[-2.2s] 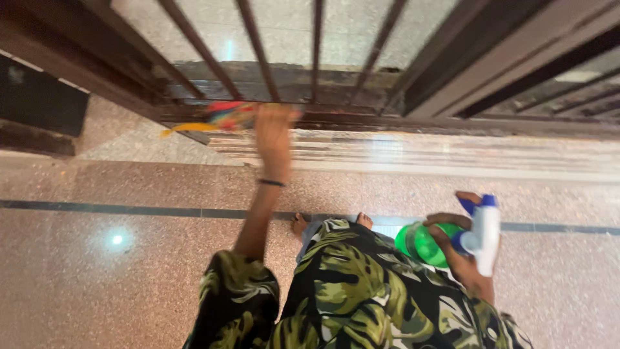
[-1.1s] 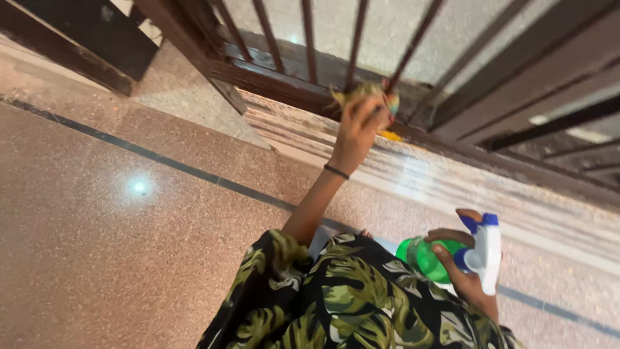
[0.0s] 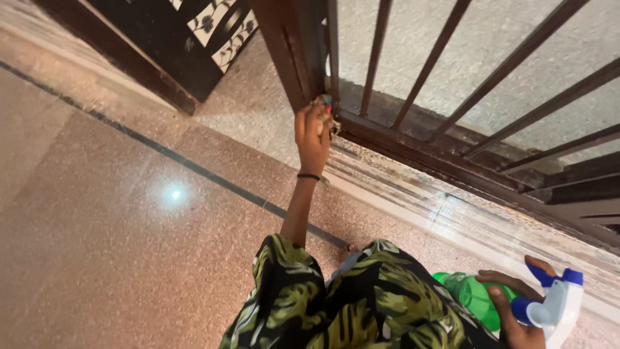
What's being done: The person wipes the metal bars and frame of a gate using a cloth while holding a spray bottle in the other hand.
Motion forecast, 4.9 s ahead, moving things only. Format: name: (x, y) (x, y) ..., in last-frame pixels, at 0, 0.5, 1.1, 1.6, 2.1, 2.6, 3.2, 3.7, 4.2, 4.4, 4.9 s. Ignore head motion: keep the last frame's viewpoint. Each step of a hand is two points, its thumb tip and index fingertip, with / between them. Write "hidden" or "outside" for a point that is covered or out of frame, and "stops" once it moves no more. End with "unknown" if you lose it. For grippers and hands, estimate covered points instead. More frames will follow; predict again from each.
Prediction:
multicolored cloth: (325, 112) (289, 100) (321, 34) (310, 56) (311, 126) (314, 115) (403, 167) (388, 161) (337, 197) (313, 188) (322, 151)
green spray bottle: (509, 305) (509, 297) (499, 286) (491, 288) (492, 288) (486, 284) (486, 311) (515, 333) (510, 311) (508, 304) (509, 310)
left hand: (322, 121)/(317, 106) (296, 103)/(288, 93) (317, 46)/(307, 29) (303, 59)/(295, 47) (312, 124)/(310, 113) (326, 126)/(331, 119) (417, 187)/(425, 177) (401, 185)/(415, 173) (335, 193)/(332, 184) (316, 191)/(311, 188) (300, 139)/(307, 137)
right hand: (491, 287)/(526, 261) (489, 279)/(523, 253) (480, 270)/(508, 246) (476, 272)/(506, 246) (478, 272)/(508, 245) (473, 269)/(502, 239) (459, 297)/(492, 271) (488, 318)/(517, 288) (495, 299)/(523, 267) (493, 290)/(526, 261) (495, 292)/(526, 268)

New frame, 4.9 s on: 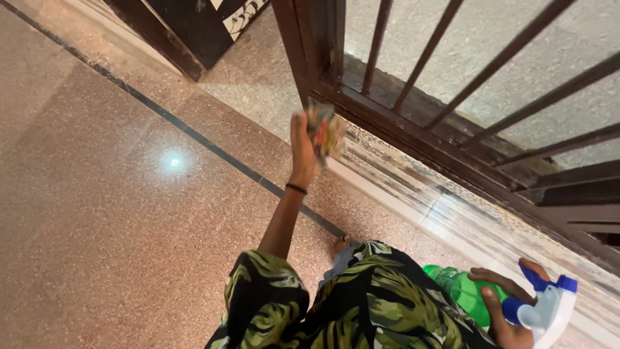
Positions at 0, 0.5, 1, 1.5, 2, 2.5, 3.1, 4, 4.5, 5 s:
multicolored cloth: (325, 131) (339, 84) (318, 54) (334, 75) (362, 127) (385, 142) (397, 157) (292, 104) (370, 177) (345, 184)
green spray bottle: (498, 303) (501, 303) (497, 304) (500, 303) (506, 292) (496, 289) (484, 292) (466, 278) (450, 275) (467, 274)
left hand: (302, 116)/(310, 115) (343, 85)/(335, 76) (323, 62)/(312, 50) (341, 85)/(341, 72) (372, 126)/(369, 114) (394, 154)/(402, 147) (399, 166)/(411, 164) (330, 118)/(329, 110) (349, 149)/(364, 148) (321, 164)/(335, 157)
right hand: (485, 285)/(520, 264) (487, 285)/(523, 261) (481, 288)/(517, 265) (486, 285)/(519, 261) (484, 278)/(503, 251) (475, 277)/(499, 244) (469, 280)/(500, 252) (456, 264)/(490, 239) (441, 257)/(472, 234) (447, 257)/(462, 236)

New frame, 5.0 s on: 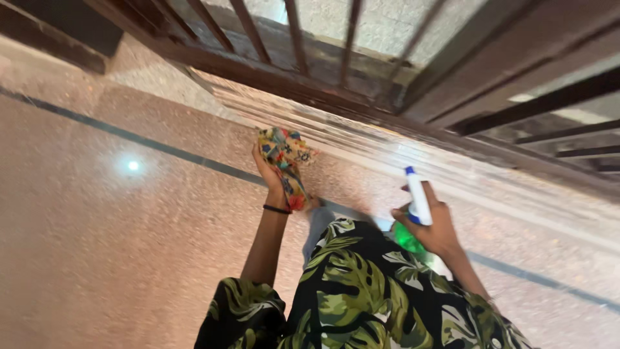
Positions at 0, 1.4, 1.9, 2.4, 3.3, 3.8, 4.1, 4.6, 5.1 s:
multicolored cloth: (285, 160) (317, 117) (455, 157) (333, 126) (388, 84) (376, 135) (361, 149) (383, 168) (449, 147)
green spray bottle: (414, 225) (433, 228) (557, 290) (524, 271) (493, 254) (487, 251) (472, 243) (474, 242) (481, 246)
left hand: (253, 145)/(268, 134) (314, 114)/(312, 102) (446, 166)/(462, 159) (374, 128)/(383, 117) (389, 96)/(388, 77) (379, 151)/(383, 132) (362, 168)/(365, 154) (382, 183)/(380, 169) (484, 153)/(503, 139)
right hand: (392, 212)/(404, 188) (415, 216)/(423, 193) (556, 277)/(607, 254) (505, 253)/(550, 224) (474, 239)/(502, 206) (466, 236)/(485, 204) (452, 226)/(468, 201) (455, 226)/(473, 203) (464, 233)/(484, 203)

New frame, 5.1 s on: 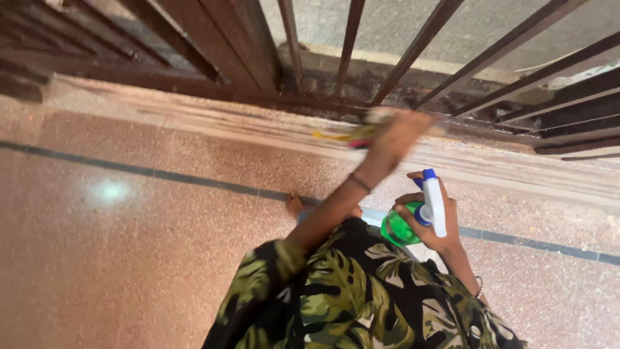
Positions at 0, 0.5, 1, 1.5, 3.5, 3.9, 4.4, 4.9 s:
multicolored cloth: (378, 126) (323, 134) (183, 125) (152, 100) (31, 44) (95, 84) (4, 29) (34, 42)
green spray bottle: (414, 218) (413, 220) (401, 218) (423, 237) (415, 236) (408, 226) (403, 222) (390, 215)
left hand: (411, 127)/(424, 111) (344, 135)/(353, 120) (215, 117)/(205, 103) (180, 103)/(173, 91) outside (43, 58)/(24, 48) outside (2, 23)/outside
right hand: (398, 208)/(411, 176) (398, 208)/(412, 176) (384, 209)/(396, 173) (428, 237)/(422, 226) (398, 225)/(414, 191) (393, 216)/(410, 181) (389, 214)/(404, 182) (378, 210)/(389, 169)

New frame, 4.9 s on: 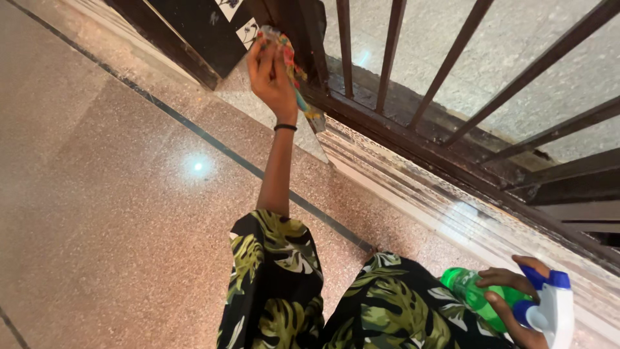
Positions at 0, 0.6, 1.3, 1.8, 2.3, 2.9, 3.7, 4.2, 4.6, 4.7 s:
multicolored cloth: (284, 58) (319, 70) (336, 20) (356, 35) (379, 86) (420, 115) (471, 35) (449, 99) (491, 136) (486, 142)
green spray bottle: (506, 303) (488, 256) (482, 277) (492, 299) (532, 310) (511, 305) (512, 305) (510, 307) (523, 306) (526, 305)
left hand: (275, 42)/(268, 29) (320, 59)/(305, 42) (329, 27)/(317, 7) (347, 21)/(331, 8) (380, 81)/(372, 69) (414, 103)/(409, 87) (456, 32)/(447, 8) (459, 92)/(447, 68) (486, 135)/(491, 120) (474, 146)/(479, 129)
right hand: (491, 293)/(520, 258) (466, 246)/(489, 202) (459, 271)/(475, 230) (468, 290)/(480, 252) (503, 297)/(531, 256) (493, 290)/(519, 254) (489, 293)/(510, 257) (484, 294)/(502, 258) (501, 290)/(524, 255) (502, 290)/(527, 256)

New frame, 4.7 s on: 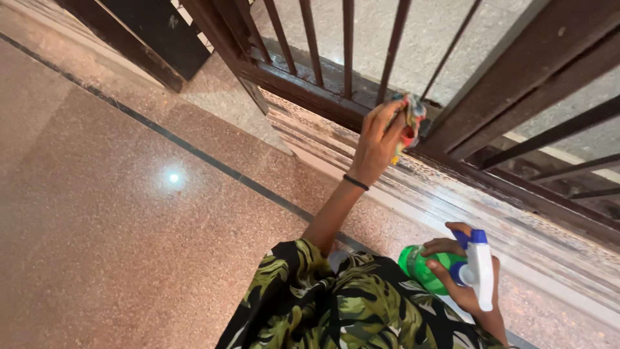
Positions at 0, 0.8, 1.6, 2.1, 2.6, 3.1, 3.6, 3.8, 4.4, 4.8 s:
multicolored cloth: (409, 121) (352, 116) (277, 102) (268, 97) (347, 144) (352, 142) (382, 135) (382, 98) (516, 74) (440, 161)
green spray bottle: (449, 270) (458, 280) (446, 274) (434, 269) (436, 256) (415, 256) (431, 257) (427, 259) (433, 265) (450, 275)
left hand: (400, 126)/(400, 109) (360, 119)/(365, 111) (293, 101)/(293, 89) (287, 105)/(291, 89) (346, 146)/(354, 135) (352, 142)/(346, 127) (386, 146)/(389, 143) (385, 107)/(387, 98) (470, 76)/(489, 64) (435, 169)/(450, 165)
right hand: (428, 260)/(448, 224) (441, 265)/(466, 233) (430, 258)/(454, 226) (416, 255)/(440, 224) (420, 244)/(438, 214) (397, 244)/(412, 225) (412, 243)/(429, 217) (413, 244)/(428, 225) (420, 253)/(437, 227) (438, 256)/(460, 232)

